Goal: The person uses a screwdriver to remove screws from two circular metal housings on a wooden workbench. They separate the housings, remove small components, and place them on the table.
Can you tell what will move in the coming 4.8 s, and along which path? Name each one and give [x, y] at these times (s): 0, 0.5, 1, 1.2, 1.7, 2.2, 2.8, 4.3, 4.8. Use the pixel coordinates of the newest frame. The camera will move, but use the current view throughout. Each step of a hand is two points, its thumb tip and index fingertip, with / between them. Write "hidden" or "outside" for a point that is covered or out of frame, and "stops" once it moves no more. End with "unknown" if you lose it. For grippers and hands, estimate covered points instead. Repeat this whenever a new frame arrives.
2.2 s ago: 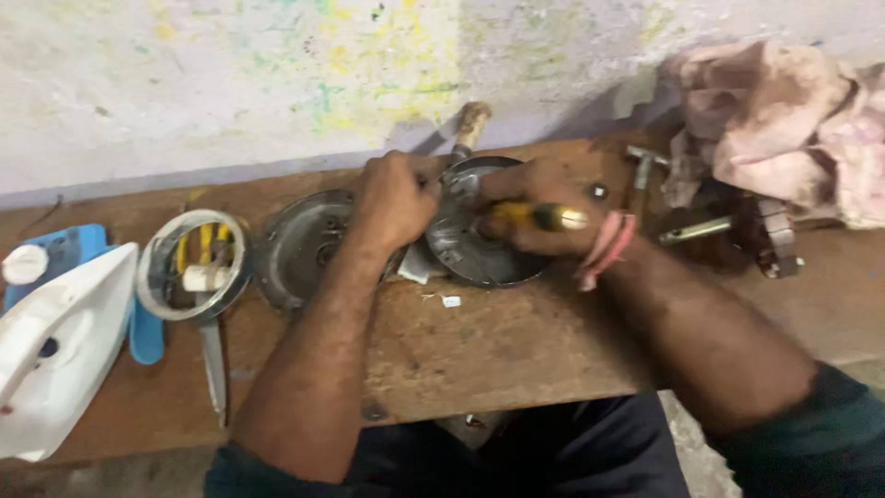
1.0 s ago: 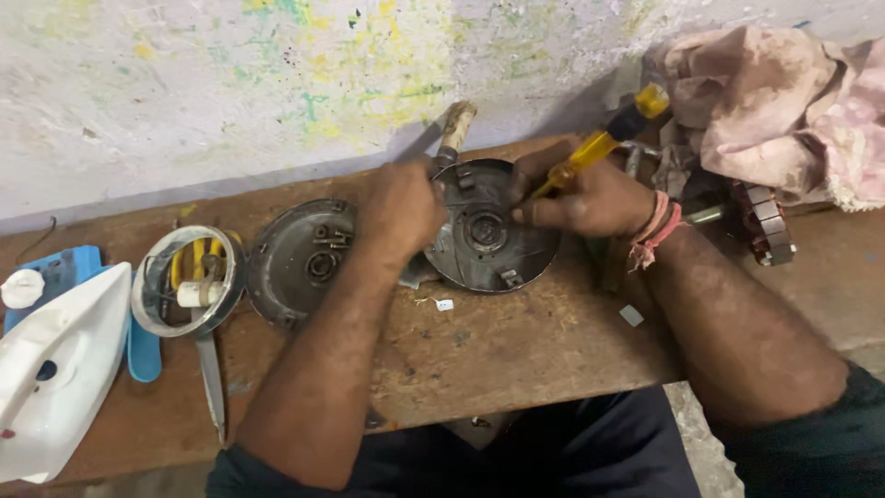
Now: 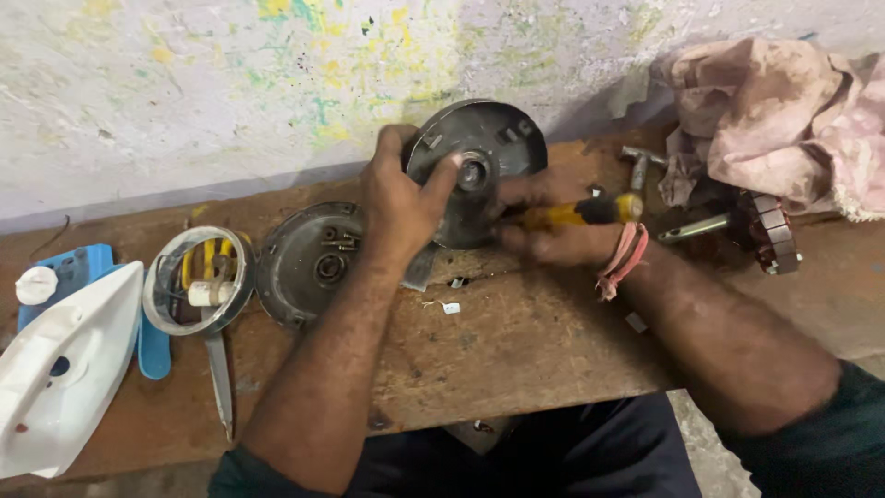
yellow-handled screwdriver: [560, 216] [541, 235] [566, 217] [537, 231] [541, 245] [552, 243] [546, 251] [570, 202] [506, 231]
left hand: [452, 160]/[419, 135] [450, 157]/[421, 134] [449, 158]/[420, 136] [444, 157]/[417, 136] [445, 159]/[413, 134] [442, 158]/[413, 135] [443, 159]/[412, 142] [453, 161]/[427, 137] [467, 159]/[442, 135]
right hand: [510, 246]/[493, 231] [495, 243]/[481, 230] [497, 254]/[481, 240] [494, 240]/[493, 229] [495, 251]/[484, 237] [502, 259]/[489, 243] [499, 257]/[482, 246] [505, 251]/[493, 236] [493, 245]/[479, 238]

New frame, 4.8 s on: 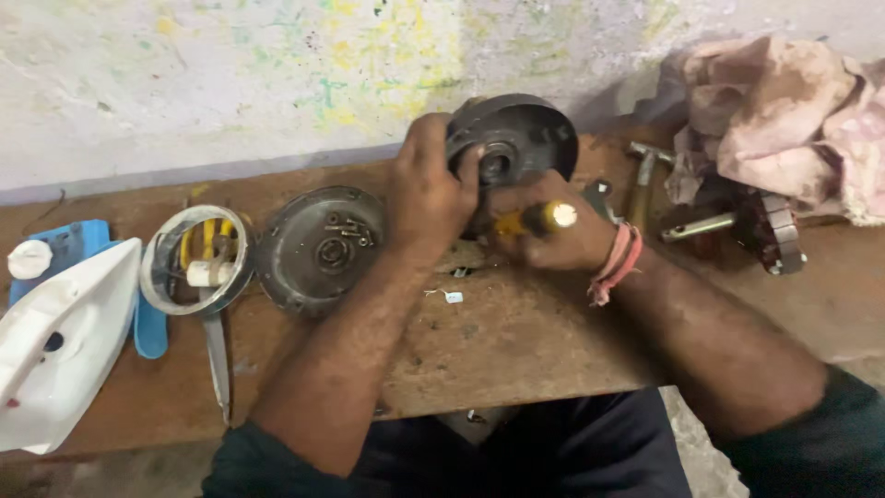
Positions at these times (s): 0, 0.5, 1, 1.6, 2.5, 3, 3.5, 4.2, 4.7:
yellow-handled screwdriver: [517, 223] [791, 126] [788, 117] [739, 156] [652, 121] [692, 98] [662, 112] [670, 103] [660, 111]
deep dark round metal housing: [503, 160] [517, 167] [514, 163] [577, 159] [574, 155] [571, 164] stops
left hand: [479, 148]/[455, 122] [487, 153]/[483, 139] [493, 156]/[494, 136] [539, 124]/[502, 112] [521, 193]/[509, 173] [497, 210]/[480, 197] [464, 176]/[471, 134] [504, 212]/[485, 203] [360, 163]/[346, 127]
right hand: [504, 237]/[490, 229] [715, 125]/[705, 130] [691, 118]/[686, 113] [647, 111]/[630, 101] [572, 139]/[534, 162] [615, 95]/[578, 131] [576, 127]/[551, 149] [597, 106]/[572, 136] [577, 122]/[563, 142]

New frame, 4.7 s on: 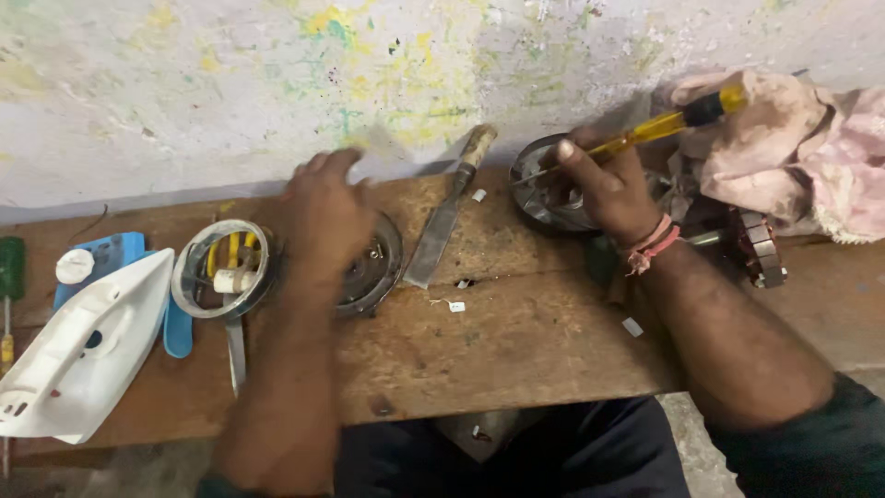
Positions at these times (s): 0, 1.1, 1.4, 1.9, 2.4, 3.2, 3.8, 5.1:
yellow-handled screwdriver: [636, 136] [635, 141] [623, 151] [629, 157] [665, 152] [645, 152] [653, 156] [439, 146]
shallow grey flanged metal housing: [348, 264] [468, 282] [489, 285] stops
bunch of small screws and washers: hidden [477, 257] [496, 262] stops
left hand: [369, 184]/[357, 152] [439, 220]/[439, 213] [459, 236]/[461, 214] [466, 273]/[488, 252] [483, 245]/[481, 224] [460, 282]/[503, 251] [489, 234]/[492, 224] [405, 228]/[405, 220]
right hand: [563, 146]/[552, 164] [561, 147]/[541, 156] [550, 157]/[531, 161] [552, 161]/[534, 169] [590, 127]/[568, 130] [573, 132]/[557, 136] [581, 132]/[564, 132] [509, 251]/[520, 224]

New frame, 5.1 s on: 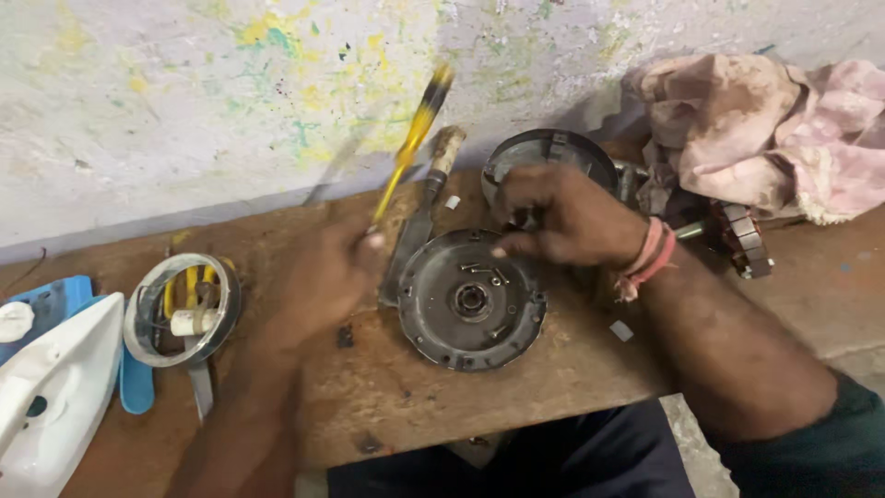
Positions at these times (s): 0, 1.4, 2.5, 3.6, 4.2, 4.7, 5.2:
yellow-handled screwdriver: [409, 147] [381, 234] stops
left hand: [379, 239]/[379, 230] [361, 221]/[353, 232] [370, 221]/[352, 233] [365, 221]/[352, 229] stops
right hand: [493, 259]/[503, 228] [513, 284]/[488, 269] [489, 273]/[461, 257] [500, 274]/[475, 253] [503, 261]/[476, 229] [512, 227]/[510, 217] [510, 265]/[489, 255]

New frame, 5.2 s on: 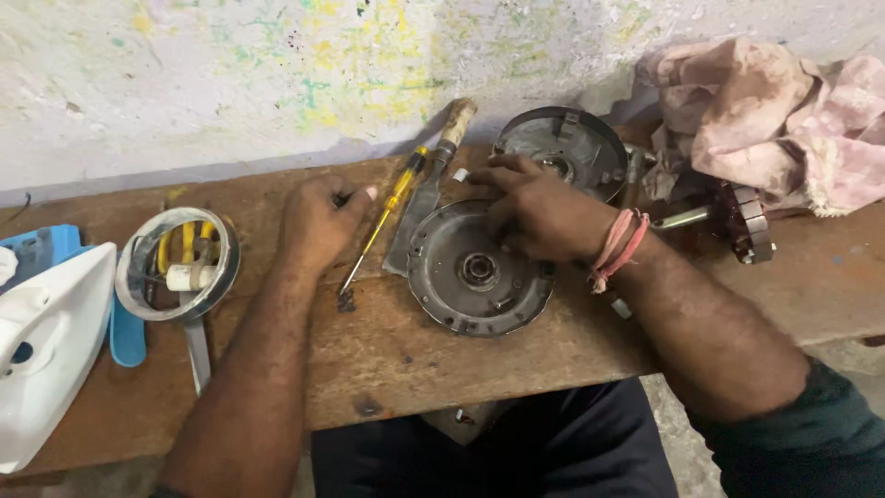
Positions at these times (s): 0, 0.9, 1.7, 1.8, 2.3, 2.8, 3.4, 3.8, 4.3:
yellow-handled screwdriver: [390, 205] [390, 205] [390, 205] [390, 205] [390, 205] [390, 205] [390, 205] [393, 206] [418, 130]
left hand: [372, 194]/[362, 202] [367, 192]/[357, 200] [368, 191]/[354, 198] [370, 191]/[349, 199] [368, 194]/[350, 199] [369, 193]/[357, 198] [375, 182]/[360, 187] [396, 220]/[387, 204] [434, 159]/[396, 91]
right hand: [516, 248]/[495, 237] [522, 260]/[510, 245] [506, 282]/[495, 261] [511, 224]/[500, 196] [493, 304]/[490, 276] [503, 290]/[488, 271] [520, 147]/[536, 133] [490, 198]/[498, 177] [489, 223]/[474, 191]

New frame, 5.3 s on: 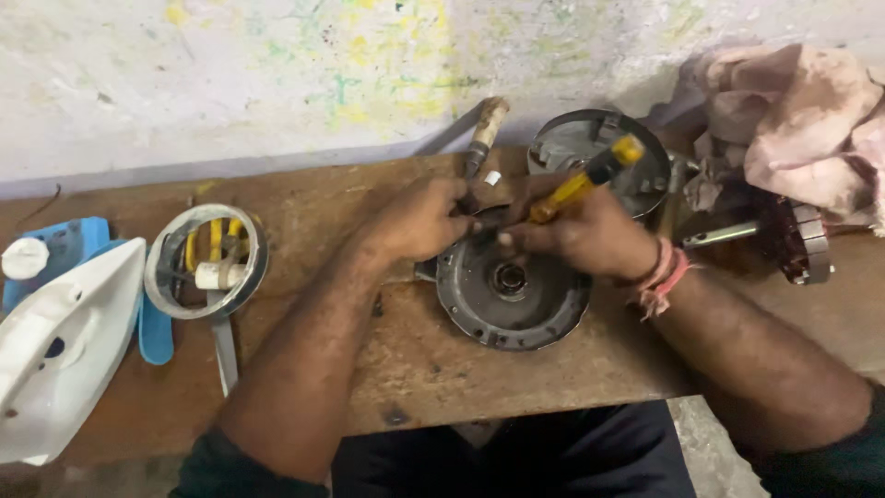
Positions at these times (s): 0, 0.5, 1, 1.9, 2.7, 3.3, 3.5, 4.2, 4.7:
yellow-handled screwdriver: [564, 195] [610, 158] [568, 181] [578, 183] [556, 201] [564, 198] [599, 172] [544, 212] [571, 204]
right hand: [510, 236]/[512, 224] [535, 198]/[543, 196] [518, 226]/[518, 219] [521, 221]/[525, 209] [524, 249]/[529, 245] [527, 249]/[531, 243] [530, 218]/[540, 213] [504, 252]/[505, 235] [516, 250]/[517, 238]

